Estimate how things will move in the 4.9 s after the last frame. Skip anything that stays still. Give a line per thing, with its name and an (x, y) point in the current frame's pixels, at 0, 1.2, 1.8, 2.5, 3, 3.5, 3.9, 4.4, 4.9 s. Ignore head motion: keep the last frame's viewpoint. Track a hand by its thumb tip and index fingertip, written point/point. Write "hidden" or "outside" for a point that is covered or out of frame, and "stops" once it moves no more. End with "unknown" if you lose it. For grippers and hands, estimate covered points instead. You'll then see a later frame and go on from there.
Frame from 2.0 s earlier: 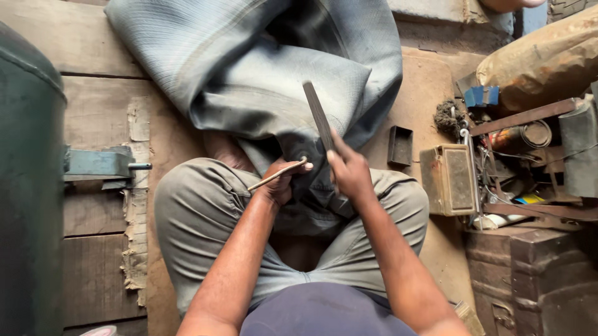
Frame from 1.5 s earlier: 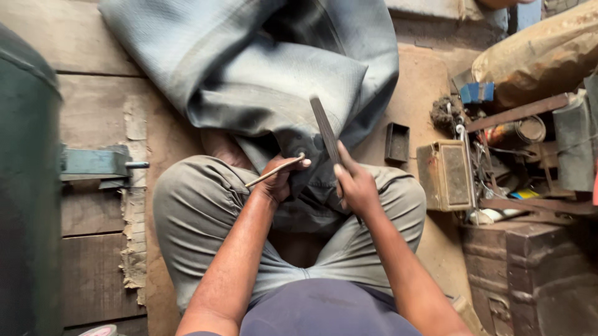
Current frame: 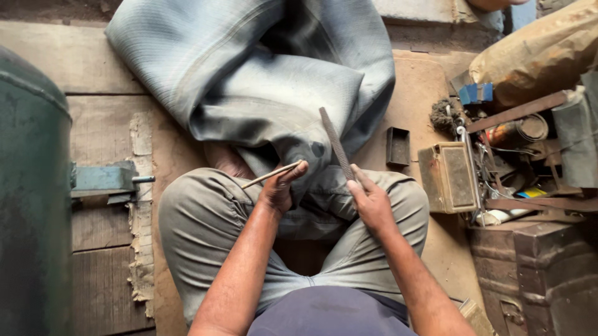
metal rasp file: (337, 147) (321, 110) (337, 126) (329, 130) (326, 127) (329, 124) (326, 129) (319, 152) (307, 146)
large grey rubber inner tube: (271, 73) (280, 69) (306, 65) (310, 71) (314, 72) (290, 73) (278, 70) (268, 68) (266, 71)
thin pale wooden stick: (272, 175) (281, 179) (289, 181) (264, 181) (288, 197) (289, 185) (288, 191) (291, 175) (291, 182)
left hand: (304, 166)/(305, 164) (313, 170)/(316, 159) (325, 171)/(322, 160) (304, 152)/(274, 153) (316, 175)/(308, 167) (311, 162)/(312, 159) (312, 163)/(310, 151) (301, 152)/(299, 145) (302, 156)/(301, 149)
right hand: (349, 184)/(351, 167) (334, 139)/(335, 125) (338, 157)/(342, 153) (330, 161)/(338, 154) (329, 160)/(335, 154) (331, 158)/(338, 152) (344, 175)/(332, 169) (337, 191)/(336, 165) (329, 182)/(326, 157)

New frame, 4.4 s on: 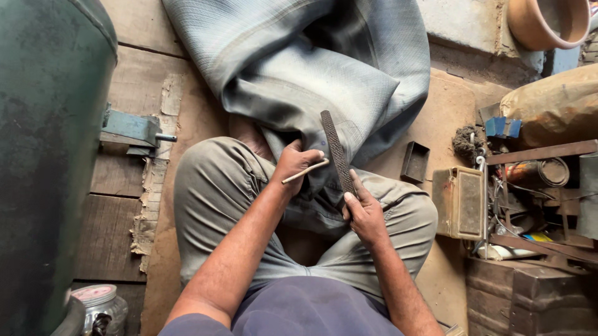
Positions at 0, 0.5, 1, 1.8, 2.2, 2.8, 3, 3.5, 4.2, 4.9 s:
metal rasp file: (337, 156) (328, 147) (336, 168) (319, 118) (337, 169) (340, 172) (321, 120) (329, 151) (325, 121) (330, 121)
thin pale wooden stick: (306, 172) (304, 178) (307, 174) (303, 175) (306, 178) (306, 181) (303, 179) (305, 181) stops
left hand: (321, 151)/(320, 144) (320, 155)/(321, 148) (318, 154)/(319, 145) (319, 156)/(321, 147) (320, 157)/(320, 149) (321, 159)/(321, 150) (319, 159)/(321, 150) (319, 162)/(321, 150) (320, 163)/(321, 155) (320, 164)/(322, 158)
right hand: (347, 197)/(351, 172) (342, 186)/(344, 161) (349, 211)/(351, 185) (333, 157)/(335, 135) (352, 211)/(352, 187) (352, 214)/(353, 189) (334, 160)/(336, 139) (342, 193)/(344, 170) (336, 166)/(340, 144) (341, 160)/(344, 138)

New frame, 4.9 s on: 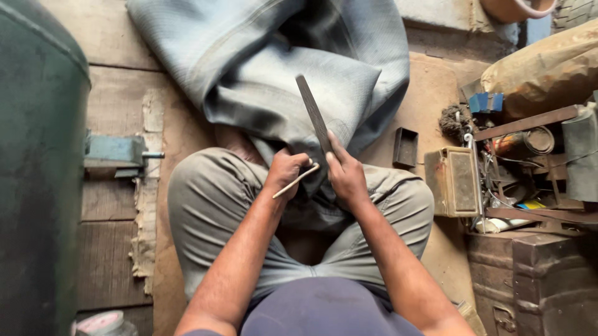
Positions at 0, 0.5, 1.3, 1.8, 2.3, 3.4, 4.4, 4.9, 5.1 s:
metal rasp file: (314, 115) (314, 118) (313, 134) (302, 113) (293, 120) (303, 134) (328, 158) (326, 152) (319, 150)
right hand: (330, 152)/(331, 130) (328, 159)/(329, 136) (343, 171)/(340, 148) (331, 152)/(329, 131) (322, 154)/(318, 132) (332, 168)/(328, 143) (357, 187)/(350, 165) (353, 189)/(348, 168) (344, 189)/(341, 166)

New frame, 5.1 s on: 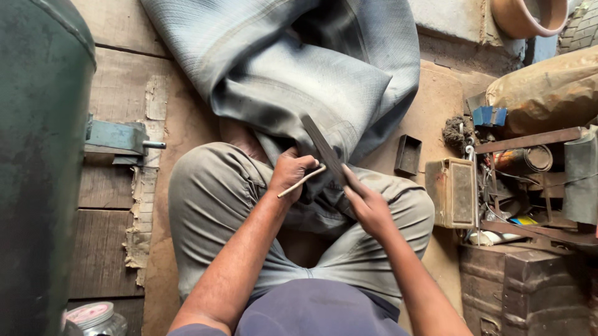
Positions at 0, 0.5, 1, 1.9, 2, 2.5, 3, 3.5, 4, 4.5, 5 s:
metal rasp file: (326, 152) (337, 171) (334, 155) (327, 146) (324, 125) (325, 148) (335, 177) (346, 105) (346, 137) (348, 135) (368, 128)
large grey rubber inner tube: (296, 63) (295, 61) (292, 64) (305, 67) (310, 65) (317, 63) (312, 60) (315, 61) (314, 65) (316, 65) (318, 61)
thin pale wooden stick: (301, 182) (304, 182) (304, 185) (301, 186) (301, 185) (302, 187) (302, 188) (298, 187) (296, 189) (302, 195) (300, 184)
left hand: (315, 160)/(317, 152) (316, 160)/(315, 153) (316, 164)/(318, 155) (318, 163)/(321, 158) (318, 165)/(322, 158) (321, 166)/(323, 161) (319, 166)/(321, 163) (315, 164)/(319, 152) (295, 141)/(313, 151) (296, 144)/(313, 145) (322, 162)/(322, 151)
right hand: (349, 193)/(347, 170) (357, 209)/(354, 186) (356, 195)/(353, 173) (342, 189)/(343, 167) (338, 170)/(340, 148) (340, 189)/(341, 167) (351, 220)/(349, 197) (354, 146)/(348, 140) (352, 146)/(347, 157) (351, 146)/(349, 157) (359, 165)/(356, 165)

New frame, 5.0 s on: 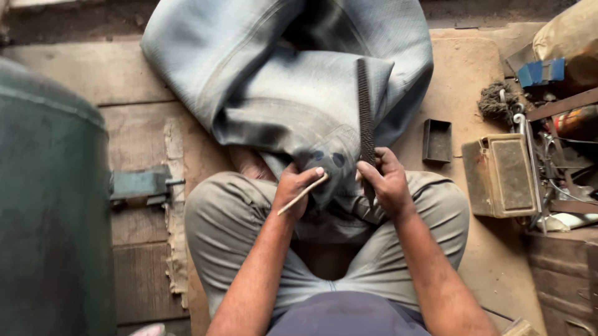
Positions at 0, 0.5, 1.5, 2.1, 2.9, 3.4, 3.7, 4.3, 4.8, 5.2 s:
metal rasp file: (365, 121) (392, 139) (339, 163) (342, 161) (337, 161) (321, 157) (323, 151) (313, 138) (312, 119) (323, 160)
large grey rubber inner tube: (294, 65) (288, 67) (295, 79) (299, 77) (289, 75) (279, 73) (274, 72) (275, 71) (283, 72) (280, 73)
right hand: (361, 165)/(360, 164) (364, 189)/(358, 189) (346, 194)/(344, 206) (347, 197)/(346, 207) (349, 198)/(348, 178) (340, 197)/(339, 172) (341, 186)/(340, 161) (334, 173)/(332, 148) (329, 154)/(329, 132) (341, 200)/(341, 174)

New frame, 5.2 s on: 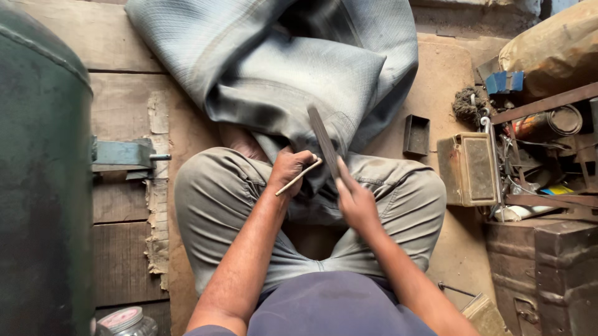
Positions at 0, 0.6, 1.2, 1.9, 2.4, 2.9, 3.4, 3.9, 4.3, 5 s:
metal rasp file: (324, 144) (321, 138) (321, 135) (315, 112) (324, 135) (335, 160) (339, 165) (329, 144) (312, 113) (314, 115)
right hand: (340, 183)/(340, 158) (337, 178)/(337, 154) (337, 176)/(337, 152) (328, 142)/(329, 121) (338, 173)/(339, 150) (350, 200)/(350, 176) (358, 199)/(356, 175) (351, 182)/(349, 158) (329, 149)/(329, 125) (333, 150)/(334, 126)

